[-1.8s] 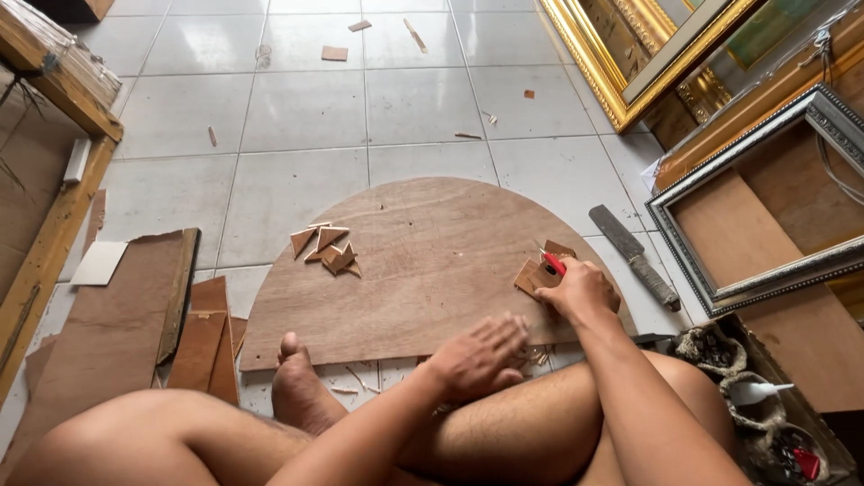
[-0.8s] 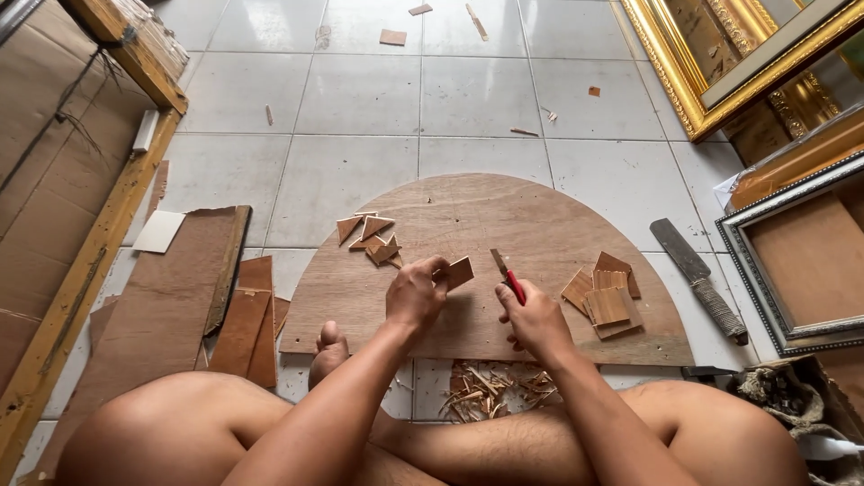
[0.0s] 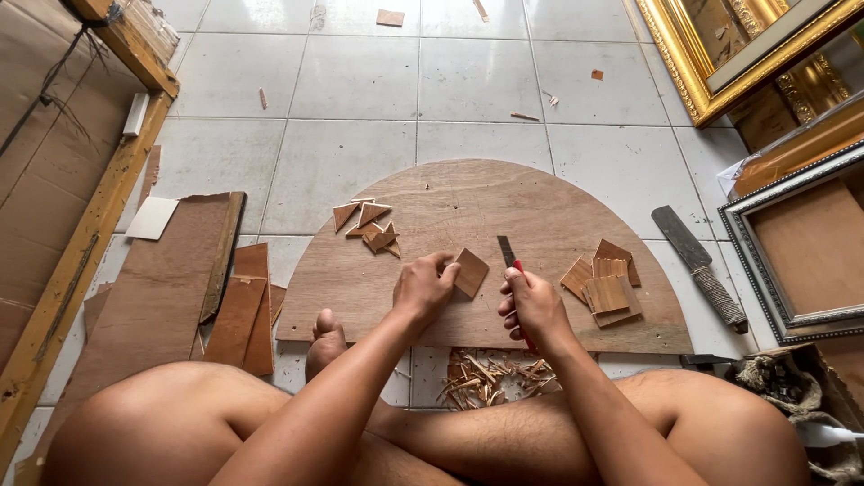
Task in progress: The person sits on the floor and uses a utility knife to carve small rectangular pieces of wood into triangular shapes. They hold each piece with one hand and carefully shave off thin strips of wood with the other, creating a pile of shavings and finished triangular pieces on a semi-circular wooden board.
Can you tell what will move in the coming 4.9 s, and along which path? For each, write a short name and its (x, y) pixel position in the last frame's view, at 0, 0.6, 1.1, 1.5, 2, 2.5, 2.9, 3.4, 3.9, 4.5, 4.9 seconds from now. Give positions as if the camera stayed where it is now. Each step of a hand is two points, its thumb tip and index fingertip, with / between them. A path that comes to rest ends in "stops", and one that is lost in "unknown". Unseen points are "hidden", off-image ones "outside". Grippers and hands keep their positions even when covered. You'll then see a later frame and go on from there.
red utility knife: (516, 270) (491, 265) (487, 266) (489, 267) (500, 299) (508, 313) (539, 265) (514, 258) (497, 266) (496, 274) (505, 288)
small plywood piece: (468, 273) (478, 265) (475, 269) (477, 271) (493, 284) (489, 276) (488, 258) (491, 267) (490, 264) (491, 276) (503, 280)
left hand: (462, 271)/(461, 263) (466, 286)/(469, 284) (475, 285)/(469, 284) (474, 287)/(469, 285) (481, 292)/(470, 288) (476, 286)/(470, 279) (476, 267)/(477, 249) (482, 285)/(482, 272) (482, 282)/(477, 281) (489, 292)/(478, 286) (488, 293)/(476, 284)
right hand: (510, 269)/(502, 292) (482, 276)/(496, 285) (479, 276)/(498, 285) (480, 279)/(499, 286) (489, 314)/(502, 328) (503, 331)/(514, 343) (526, 269)/(524, 291) (504, 268)/(505, 281) (487, 279)/(502, 287) (491, 289)/(506, 295) (502, 307)/(510, 315)

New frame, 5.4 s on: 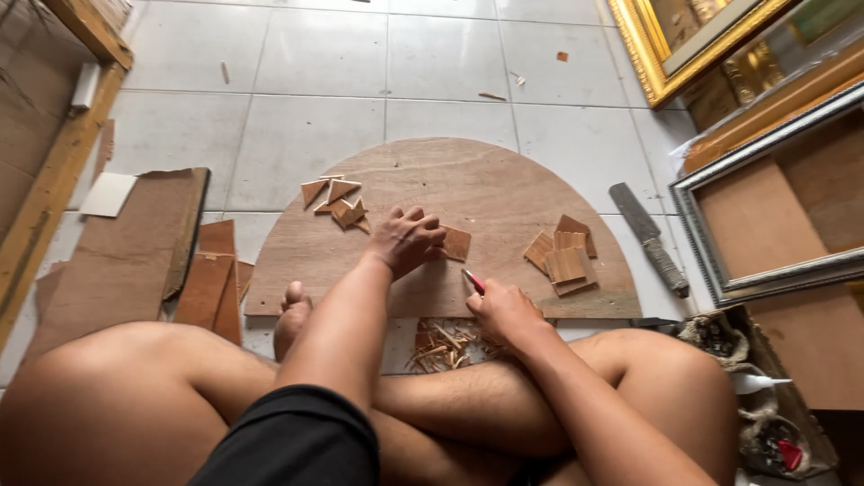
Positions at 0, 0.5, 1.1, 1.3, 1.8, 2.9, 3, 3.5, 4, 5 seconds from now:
red utility knife: (475, 282) (506, 243) (508, 248) (507, 246) (490, 246) (498, 249) (506, 247) (469, 275) (464, 283) (464, 284)
small plywood piece: (455, 243) (465, 264) (470, 265) (469, 261) (469, 258) (448, 255) (454, 252) (430, 269) stops
left hand: (441, 254)/(436, 241) (446, 243)/(456, 254) (461, 254)/(459, 258) (457, 251)/(454, 255) (477, 268)/(473, 284) (453, 264)/(443, 237) (470, 279)/(465, 256) (424, 261)/(434, 273) stops
right hand: (473, 293)/(484, 305) (473, 258)/(484, 247) (481, 259)/(481, 259) (485, 253)/(482, 252) (472, 266)/(476, 271) (464, 262)/(472, 259) (472, 260)/(480, 258) (459, 292)/(461, 291) (458, 285)/(472, 307) (458, 285)/(473, 307)

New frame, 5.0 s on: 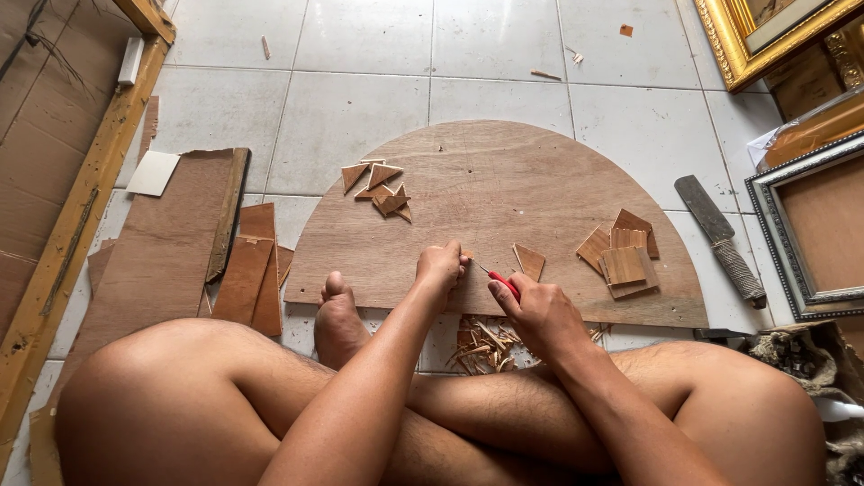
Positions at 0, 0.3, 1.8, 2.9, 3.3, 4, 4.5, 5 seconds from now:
red utility knife: (501, 281) (501, 281) (492, 281) (503, 285) (501, 282) (497, 273) (495, 270) (533, 237)
small plywood piece: (464, 258) (466, 257) (464, 254) (471, 258) (471, 255) (470, 257) (472, 256) (485, 254)
left hand: (459, 252)/(468, 262) (459, 251)/(467, 262) (458, 252)/(466, 262) (464, 252)/(475, 265) (464, 251)/(474, 265) (464, 250)/(475, 264) (463, 248)/(472, 263) (483, 247)/(470, 262)
right hand: (495, 282)/(508, 305) (496, 283)/(508, 305) (482, 280)/(501, 305) (495, 285)/(512, 315) (494, 282)/(514, 312) (490, 277)/(506, 307) (491, 270)/(508, 296) (510, 238)/(510, 260)

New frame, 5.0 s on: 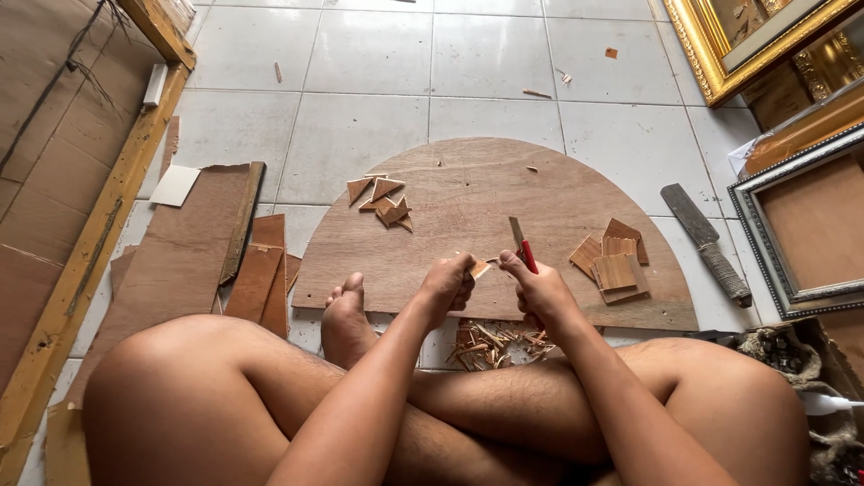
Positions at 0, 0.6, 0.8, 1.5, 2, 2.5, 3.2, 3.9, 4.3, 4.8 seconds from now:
red utility knife: (525, 251) (555, 249) (580, 250) (511, 277) (503, 299) (503, 300) (497, 287) (500, 298) (500, 297) (492, 292)
left hand: (477, 261)/(465, 275) (475, 264)/(480, 261) (519, 322)/(518, 318) (470, 276)/(470, 290) (464, 272)/(472, 281) stops
right hand: (503, 251)/(504, 273) (525, 249)/(521, 262) (551, 248)/(545, 259) (490, 272)/(499, 294) (494, 294)/(512, 326) (493, 293)/(512, 329) (490, 286)/(506, 315) (489, 293)/(510, 329) (490, 293)/(508, 324) (487, 288)/(505, 316)

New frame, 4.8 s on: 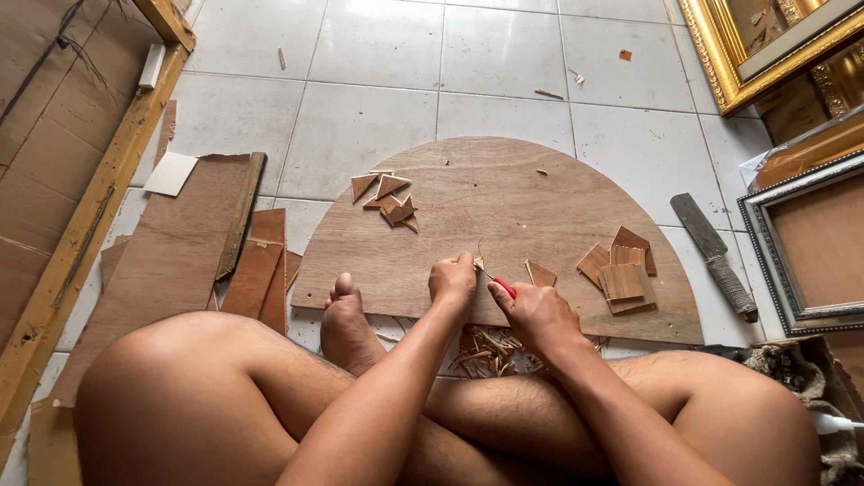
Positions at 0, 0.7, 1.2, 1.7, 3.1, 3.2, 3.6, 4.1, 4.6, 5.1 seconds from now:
red utility knife: (499, 285) (499, 274) (550, 253) (567, 250) (569, 257) (555, 261) (517, 271) (517, 300) (516, 295) (511, 296)
small plywood piece: (478, 263) (479, 264) (499, 270) (506, 265) (403, 210) stops
small triangular plywood piece: (541, 274) (541, 274) hidden hidden (535, 274) (523, 274) (490, 271) (476, 267) stops
left hand: (471, 260)/(476, 269) (469, 258)/(475, 266) (491, 267)/(484, 279) (501, 255)/(494, 259) (531, 282)/(504, 286) (533, 289)/(521, 288) (488, 272)/(481, 286) (468, 267)/(471, 281) stops
right hand: (496, 281)/(512, 310) (496, 272)/(511, 299) (524, 255)/(533, 272) (532, 256)/(537, 254) (540, 265)/(546, 272) (528, 270)/(535, 276) (499, 278)/(504, 283) (506, 294)/(526, 327) (504, 293)/(526, 325) (499, 294)/(514, 326)

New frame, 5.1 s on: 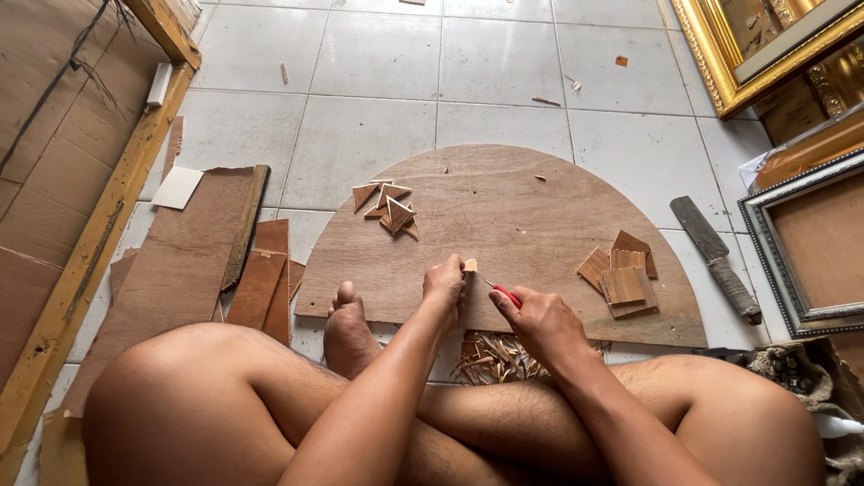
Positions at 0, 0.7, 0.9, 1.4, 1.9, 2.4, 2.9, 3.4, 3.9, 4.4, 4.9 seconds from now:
red utility knife: (504, 292) (494, 276) (504, 283) (505, 268) (548, 251) (537, 255) (499, 285) (503, 292) stops
small triangular plywood piece: (470, 265) (472, 269) (474, 269) (483, 264) (512, 282) (463, 262) stops
left hand: (461, 265)/(465, 277) (465, 267)/(471, 277) (466, 265)/(470, 280) (479, 261)/(470, 277) (512, 288)/(513, 292) (473, 263)/(464, 261) (457, 260)/(464, 269) stops
right hand: (492, 290)/(508, 321) (489, 274)/(504, 295) (491, 284)/(503, 310) (510, 263)/(507, 301) (520, 257)/(524, 268) (514, 270)/(519, 277) (486, 288)/(498, 306) (490, 290)/(508, 321) stops

